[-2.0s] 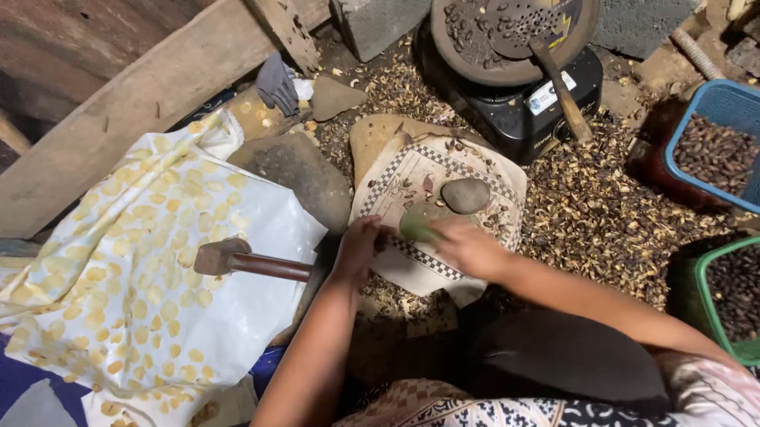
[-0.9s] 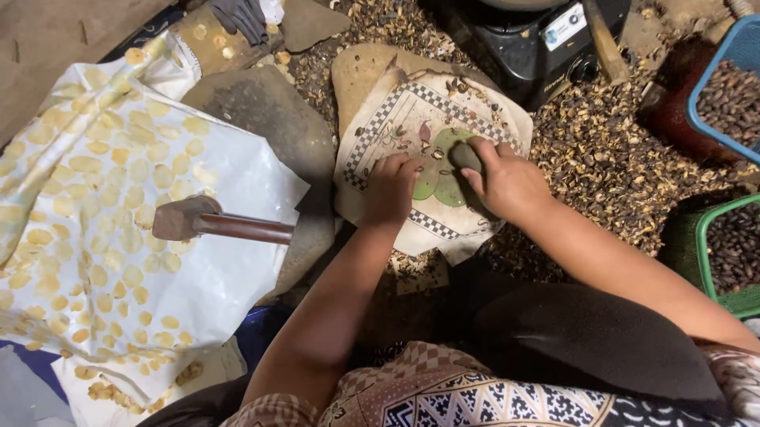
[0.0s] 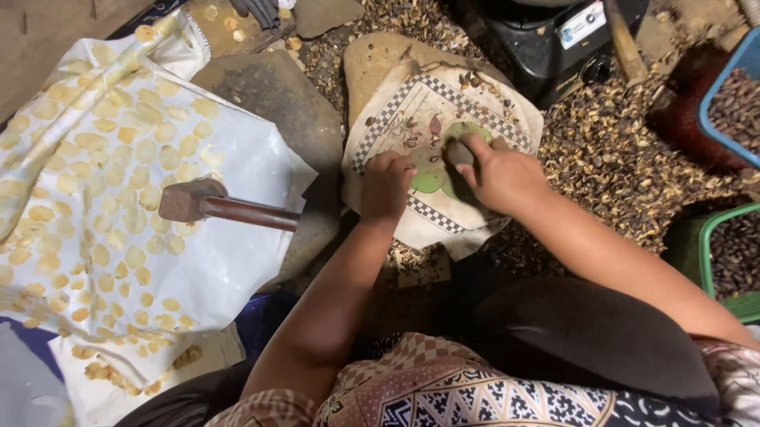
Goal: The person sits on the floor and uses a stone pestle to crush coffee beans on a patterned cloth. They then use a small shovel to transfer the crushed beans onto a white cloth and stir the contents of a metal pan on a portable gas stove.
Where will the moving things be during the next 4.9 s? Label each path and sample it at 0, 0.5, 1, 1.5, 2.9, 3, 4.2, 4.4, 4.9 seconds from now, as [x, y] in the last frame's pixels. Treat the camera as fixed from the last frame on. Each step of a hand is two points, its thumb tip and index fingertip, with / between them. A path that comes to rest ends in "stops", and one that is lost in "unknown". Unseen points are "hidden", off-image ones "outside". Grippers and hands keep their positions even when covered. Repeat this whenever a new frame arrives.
round grey stone pestle: [460, 152] [449, 145] [467, 131] [479, 136] stops
left hand: [415, 171]/[412, 163] [414, 170]/[411, 163] [413, 171]/[410, 164] [391, 159]/[393, 158] [394, 150]/[395, 162] [390, 142]/[394, 155] [342, 141]/[354, 118] [119, 155]/[132, 132] [157, 202]/[154, 190]
right hand: [463, 169]/[463, 135] [451, 159]/[455, 132] [468, 150]/[469, 113] [427, 171]/[432, 170] [432, 111]/[439, 108] [430, 132]/[419, 131] [451, 80]/[436, 55] [280, 179]/[268, 164] [217, 222]/[235, 203]

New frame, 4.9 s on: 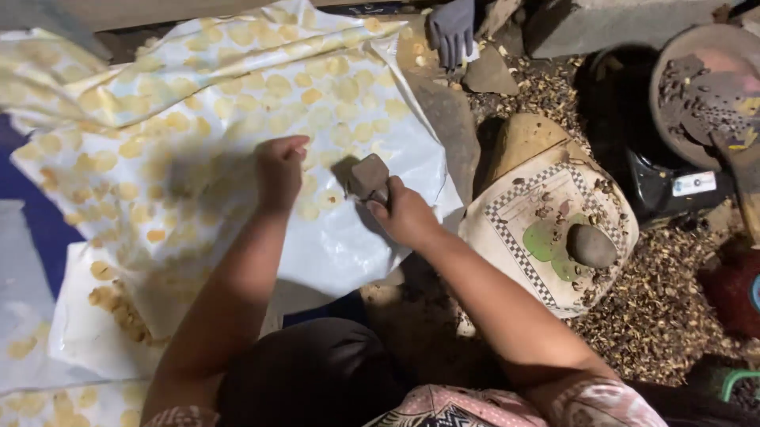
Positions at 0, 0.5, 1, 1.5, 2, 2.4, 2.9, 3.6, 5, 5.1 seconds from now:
metal hammer with brown handle: [374, 186] [490, 133] [424, 129] [423, 119] [427, 108] [385, 156] [390, 179] stops
slotted metal spatula with wooden handle: [724, 152] [724, 152] hidden hidden hidden hidden hidden outside [729, 188] [729, 190]
white plastic sheet with yellow chips: [232, 160] [245, 166] [226, 152] [396, 160] stops
left hand: [303, 152]/[307, 140] [395, 146]/[391, 119] [369, 209]/[355, 169] [370, 206]/[357, 169] [363, 201]/[352, 167] [365, 199]/[349, 162] [360, 211]/[363, 171] [344, 295]/[347, 280] [400, 302]/[398, 262] [400, 302]/[398, 262]
right hand: [371, 206]/[389, 196] [476, 143]/[482, 132] [413, 144]/[435, 143] [408, 141]/[431, 133] [413, 133]/[436, 129] [378, 175]/[399, 170] [641, 210]/[656, 202] outside [757, 247]/[746, 253] outside/[749, 246]

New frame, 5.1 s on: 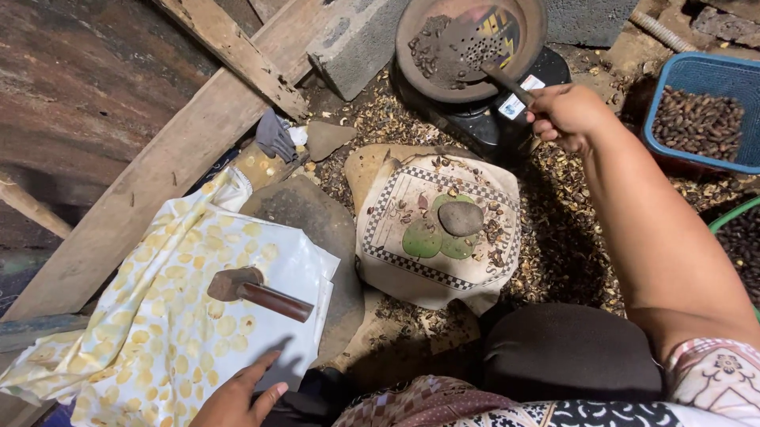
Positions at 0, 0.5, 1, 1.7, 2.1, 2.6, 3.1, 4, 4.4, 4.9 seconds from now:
slotted metal spatula with wooden handle: [494, 74] [496, 70] [488, 67] [472, 79] [482, 70] [491, 80] [492, 79] [464, 58] [508, 60] [452, 74]
left hand: [279, 390]/[274, 356] [277, 391]/[272, 358] [276, 390]/[270, 355] [283, 385]/[279, 353] [283, 386]/[280, 354] [287, 397]/[282, 371] [310, 398]/[313, 367] [370, 131]/[386, 124] [381, 218]/[391, 216] [385, 258]/[394, 250]
right hand: [535, 103]/[523, 111] [539, 114]/[527, 115] [540, 114]/[539, 103] [527, 121]/[522, 110] [532, 119]/[531, 106] [531, 127]/[530, 113] [534, 128]/[532, 114] [531, 127]/[531, 99] [540, 105]/[550, 85] [496, 120]/[494, 97]

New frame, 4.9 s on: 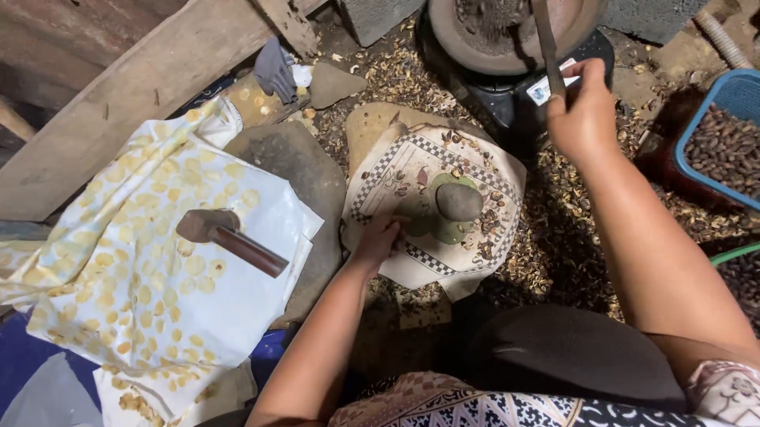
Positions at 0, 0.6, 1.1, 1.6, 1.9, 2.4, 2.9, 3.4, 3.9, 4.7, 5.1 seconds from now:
round grey stone pestle: [458, 202] [454, 199] [477, 184] [466, 177] [454, 183] [453, 184] [487, 176] [488, 176] [458, 175] [460, 185] [442, 177]
slotted metal spatula with wooden handle: [544, 36] [543, 80] stops
left hand: [396, 227]/[407, 219] [398, 216]/[400, 215] [416, 187]/[424, 201] [416, 201]/[413, 194] [414, 198]/[412, 187] [405, 195]/[398, 180] [412, 197]/[397, 192] [445, 185]/[444, 162] [414, 196]/[407, 194] [434, 197]/[422, 184] [409, 193]/[403, 193]
right hand: [563, 103]/[570, 75] [445, 215]/[440, 180] [467, 194]/[474, 168] [454, 188]/[459, 162] [445, 196]/[455, 174] [448, 196]/[455, 174] [479, 188]/[488, 162] [478, 187]/[490, 162] [446, 181]/[452, 154] [454, 195]/[457, 173] [436, 188]/[439, 162]

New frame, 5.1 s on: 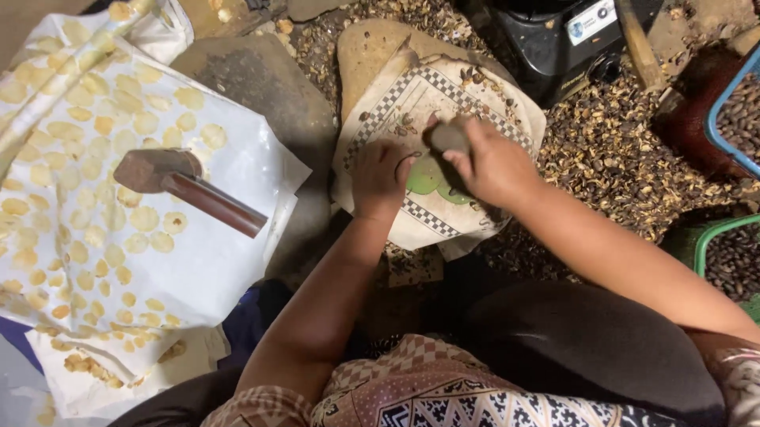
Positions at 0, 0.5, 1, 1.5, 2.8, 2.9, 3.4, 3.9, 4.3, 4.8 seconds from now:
round grey stone pestle: [449, 138] [454, 145] [427, 137] [471, 108] [477, 84] stops
metal hammer with brown handle: [189, 189] [189, 189] [189, 189] [189, 189] [189, 189] [189, 189] [189, 189] [189, 189] [159, 176] [197, 111]
white plastic sheet with yellow chips: [131, 184] [131, 184] [131, 184] [131, 184] [131, 184] [131, 184] [131, 184] [131, 184] [131, 184] [115, 209]
left hand: [417, 156]/[408, 154] [414, 163]/[398, 144] [413, 164]/[392, 133] [415, 172]/[399, 141] [455, 177]/[449, 164] [450, 175]/[445, 165] [407, 172]/[417, 149] outside [157, 173]/[155, 158] [232, 108]/[227, 101]
right hand: [450, 154]/[456, 121] [456, 163]/[463, 133] [432, 154]/[434, 125] [475, 135]/[472, 98] [452, 160]/[454, 182] [451, 161]/[455, 184] [487, 147]/[487, 135] [428, 161]/[399, 140] [187, 193]/[205, 173] [226, 133]/[254, 117]

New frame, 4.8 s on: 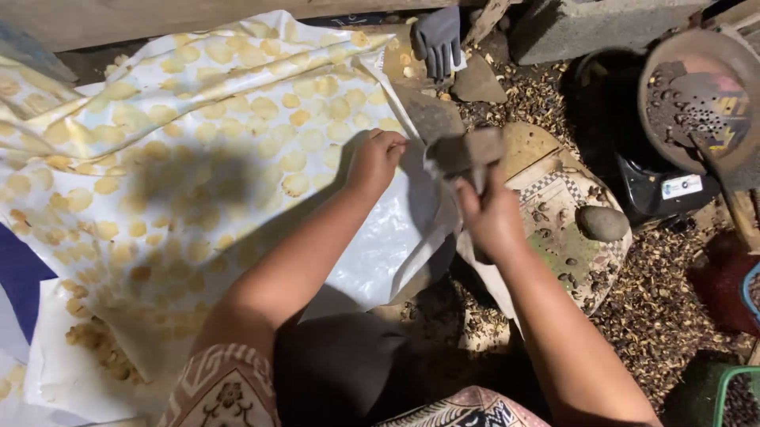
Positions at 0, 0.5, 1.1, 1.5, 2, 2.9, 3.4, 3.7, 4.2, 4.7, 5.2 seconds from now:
metal hammer with brown handle: [473, 166] [431, 147] [442, 138] [459, 176] [460, 141] [425, 168] [422, 171] [385, 227] [404, 230] stops
slotted metal spatula with wooden handle: [705, 154] [705, 154] [705, 154] [705, 154] [705, 154] [705, 154] [705, 154] [705, 154] [705, 154] [757, 179] [753, 186]
white plastic sheet with yellow chips: [220, 178] [212, 174] [209, 175] [222, 180] [218, 187] [218, 187] [218, 187] [226, 180] [251, 131] stops
left hand: [403, 151]/[403, 145] [342, 167]/[355, 153] [390, 185]/[403, 172] [393, 172]/[395, 145] [340, 192]/[310, 151] [337, 194]/[308, 153] [338, 191]/[308, 150] [336, 176]/[305, 136] [301, 244]/[291, 195] [545, 394]/[562, 324] [463, 349]/[488, 295]
right hand: [448, 184]/[470, 181] [421, 166]/[444, 166] [430, 165]/[451, 165] [437, 195]/[453, 198] [440, 163]/[468, 154] [414, 186]/[439, 180] [415, 190]/[438, 185] [381, 246]/[401, 234] [648, 255]/[627, 239] [734, 254]/[748, 234] [729, 269]/[746, 244]

